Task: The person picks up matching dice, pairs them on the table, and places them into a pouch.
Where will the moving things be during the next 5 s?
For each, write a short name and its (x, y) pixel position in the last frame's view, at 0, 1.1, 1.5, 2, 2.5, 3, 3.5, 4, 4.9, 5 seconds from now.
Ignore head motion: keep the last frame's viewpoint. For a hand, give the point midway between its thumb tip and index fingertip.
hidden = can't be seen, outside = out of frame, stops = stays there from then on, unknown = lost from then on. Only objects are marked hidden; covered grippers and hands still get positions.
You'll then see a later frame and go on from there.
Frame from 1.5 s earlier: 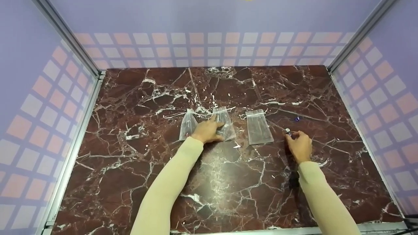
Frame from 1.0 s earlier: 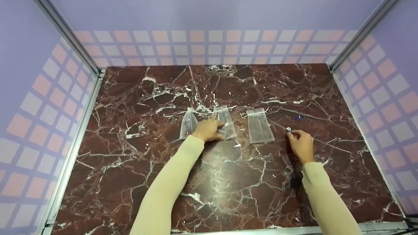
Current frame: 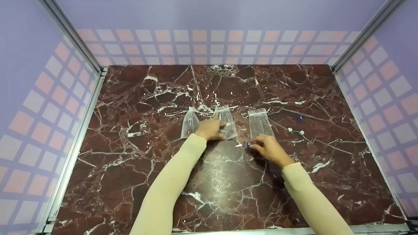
blue die: (250, 144) (241, 149) stops
blue die: (300, 118) (300, 118) (300, 118) (300, 118) (300, 118) (300, 118) (296, 118) (280, 121) (252, 142) (249, 146)
right hand: (248, 142) (242, 144) (261, 129) (291, 120) (299, 118) (297, 117) (293, 117) (278, 120) (251, 141) (248, 144)

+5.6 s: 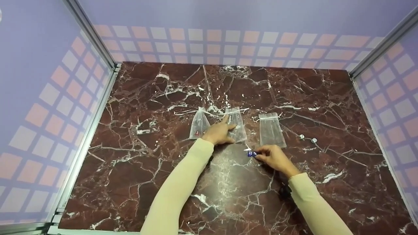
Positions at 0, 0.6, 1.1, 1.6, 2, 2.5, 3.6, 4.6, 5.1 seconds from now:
left hand: (233, 130) (226, 117) (223, 119) (225, 119) (227, 119) (225, 124) (233, 121) (230, 121) (228, 126)
right hand: (252, 152) (253, 151) (254, 139) (251, 124) (247, 128) (251, 119) (237, 128) (246, 128) (246, 129)

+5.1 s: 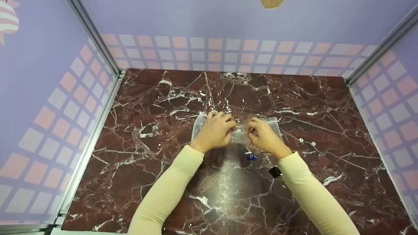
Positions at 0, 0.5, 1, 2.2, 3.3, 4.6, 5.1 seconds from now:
blue die: (254, 157) (254, 157) (254, 157) (255, 157) (255, 156) (249, 125) (242, 128)
right hand: (247, 131) (249, 131) (247, 131) (252, 155) (248, 155) (245, 124) (238, 126)

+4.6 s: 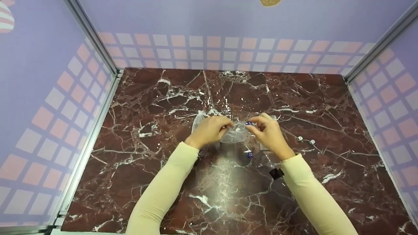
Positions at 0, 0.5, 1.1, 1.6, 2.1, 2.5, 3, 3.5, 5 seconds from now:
blue die: (250, 155) (250, 155) (250, 155) (250, 155) (250, 155) (250, 155) (250, 155) (250, 155) (239, 132)
blue die: (249, 123) (241, 127) (226, 139) (227, 139) (228, 140) (229, 141) (230, 145) stops
right hand: (245, 122) (238, 125) (241, 124) (251, 124) (253, 129) (251, 136) (248, 149) (248, 154) (238, 130)

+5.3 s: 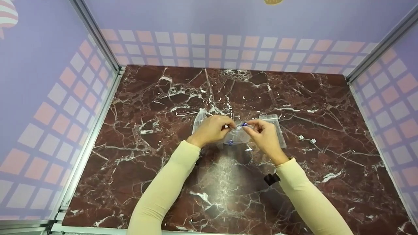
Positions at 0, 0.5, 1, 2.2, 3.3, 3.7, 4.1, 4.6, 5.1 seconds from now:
blue die: (244, 125) (241, 126) (234, 142) (234, 143) (233, 141) (232, 143) (235, 140) stops
sheer white drawstring pouch: (238, 134) (238, 133) (238, 133) (239, 134) (237, 133) (236, 134) (237, 130) (235, 123) (235, 123)
left hand: (231, 126) (231, 126) (230, 125) (227, 121) (216, 117) (211, 116) (211, 114) (214, 113) (229, 114)
right hand: (242, 124) (242, 125) (243, 123) (252, 127) (262, 121) (264, 122) (263, 119) (264, 115) (277, 120)

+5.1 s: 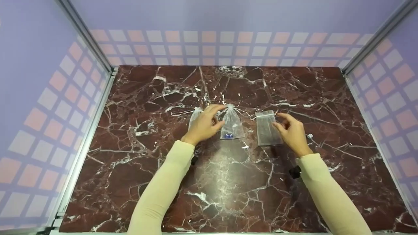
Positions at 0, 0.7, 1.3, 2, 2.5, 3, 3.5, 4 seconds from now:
white die: (298, 133) (298, 133) (298, 133) (298, 134) (288, 134) (263, 142) (244, 153) (244, 156)
left hand: (224, 112) (256, 126) (263, 130) stops
right hand: (273, 116) (296, 129) (294, 129) (295, 131) (285, 133) (260, 141) (242, 151) (242, 154)

